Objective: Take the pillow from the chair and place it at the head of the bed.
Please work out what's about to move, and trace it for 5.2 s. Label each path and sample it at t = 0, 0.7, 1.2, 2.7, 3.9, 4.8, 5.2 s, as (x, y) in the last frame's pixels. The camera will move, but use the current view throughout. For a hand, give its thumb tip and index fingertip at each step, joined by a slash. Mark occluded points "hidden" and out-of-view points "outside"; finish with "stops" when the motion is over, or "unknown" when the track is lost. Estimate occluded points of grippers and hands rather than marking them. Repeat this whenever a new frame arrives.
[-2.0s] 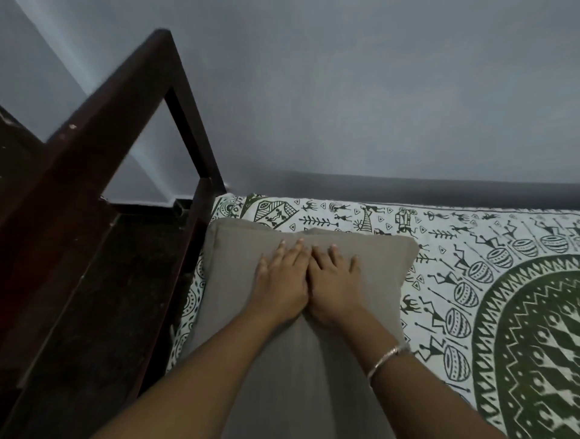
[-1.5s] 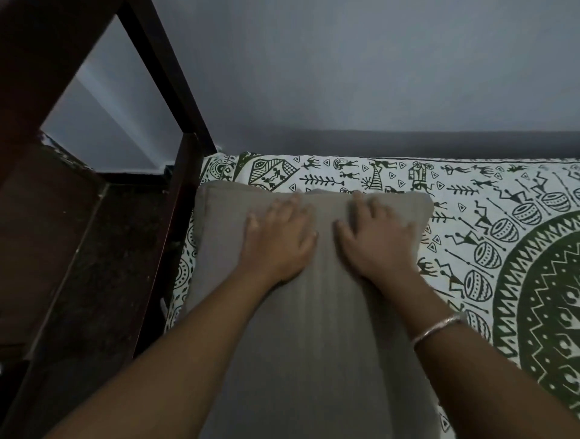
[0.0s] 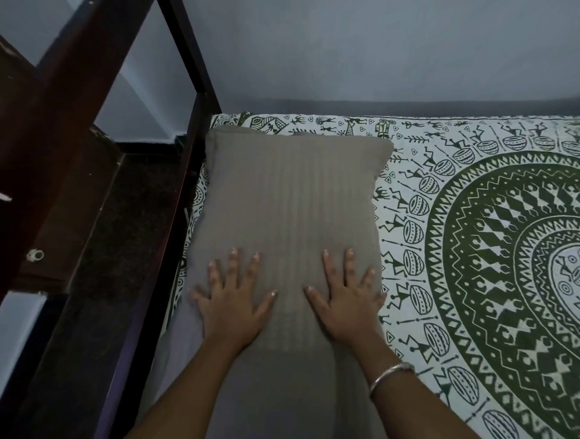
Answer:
left hand: (273, 289)/(254, 253) (234, 353)/(190, 320) outside/(345, 400) outside/(410, 434) outside outside outside
right hand: (310, 281)/(331, 247) (284, 384)/(342, 324) (342, 423)/(363, 367) outside/(426, 401) outside outside outside

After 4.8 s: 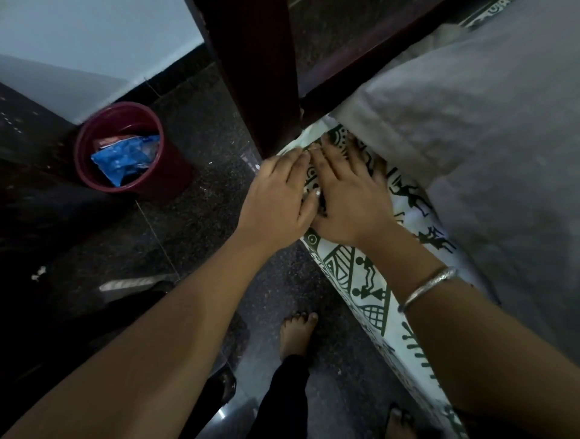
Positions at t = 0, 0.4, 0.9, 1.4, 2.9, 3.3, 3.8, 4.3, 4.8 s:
left hand: (315, 187)/(301, 159) (344, 214)/(336, 174) (466, 310)/(463, 266) outside outside outside outside outside unknown
right hand: (307, 198)/(314, 142) (346, 219)/(363, 176) (446, 320)/(466, 277) outside outside outside outside outside outside

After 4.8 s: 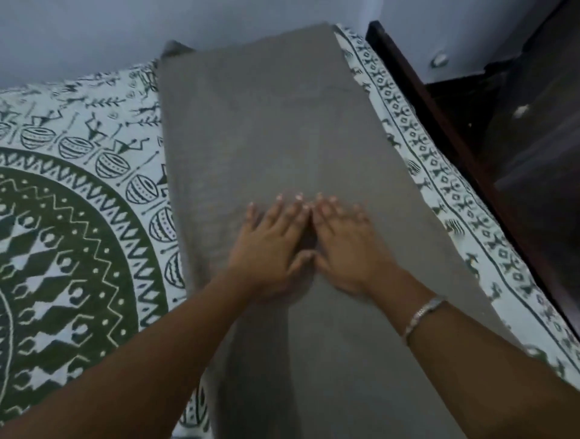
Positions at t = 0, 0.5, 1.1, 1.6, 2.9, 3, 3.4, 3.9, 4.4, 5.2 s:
left hand: (310, 251)/(300, 206) (285, 177)/(276, 142) (239, 101)/(213, 61) (224, 77)/(194, 76) (240, 118)/(219, 90) (233, 121)/(210, 96) (276, 104)/(257, 75) (308, 86)/(285, 46) stops
right hand: (307, 248)/(316, 204) (285, 165)/(282, 127) (243, 87)/(248, 53) (241, 80)/(256, 59) (274, 111)/(284, 77) (285, 112)/(292, 80) (341, 70)/(345, 44) (345, 73)/(333, 38) (354, 47)/(356, 45) (350, 39)/(357, 34)

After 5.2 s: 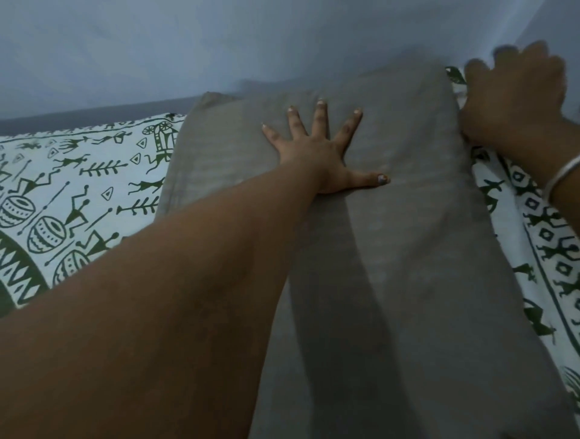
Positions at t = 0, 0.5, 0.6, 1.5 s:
left hand: (387, 176)/(357, 106) (352, 164)/(335, 110) (327, 160)/(309, 108) (295, 235)/(274, 177)
right hand: (471, 96)/(485, 86) (409, 114)/(447, 85) (421, 89)/(475, 65) (310, 233)/(346, 173)

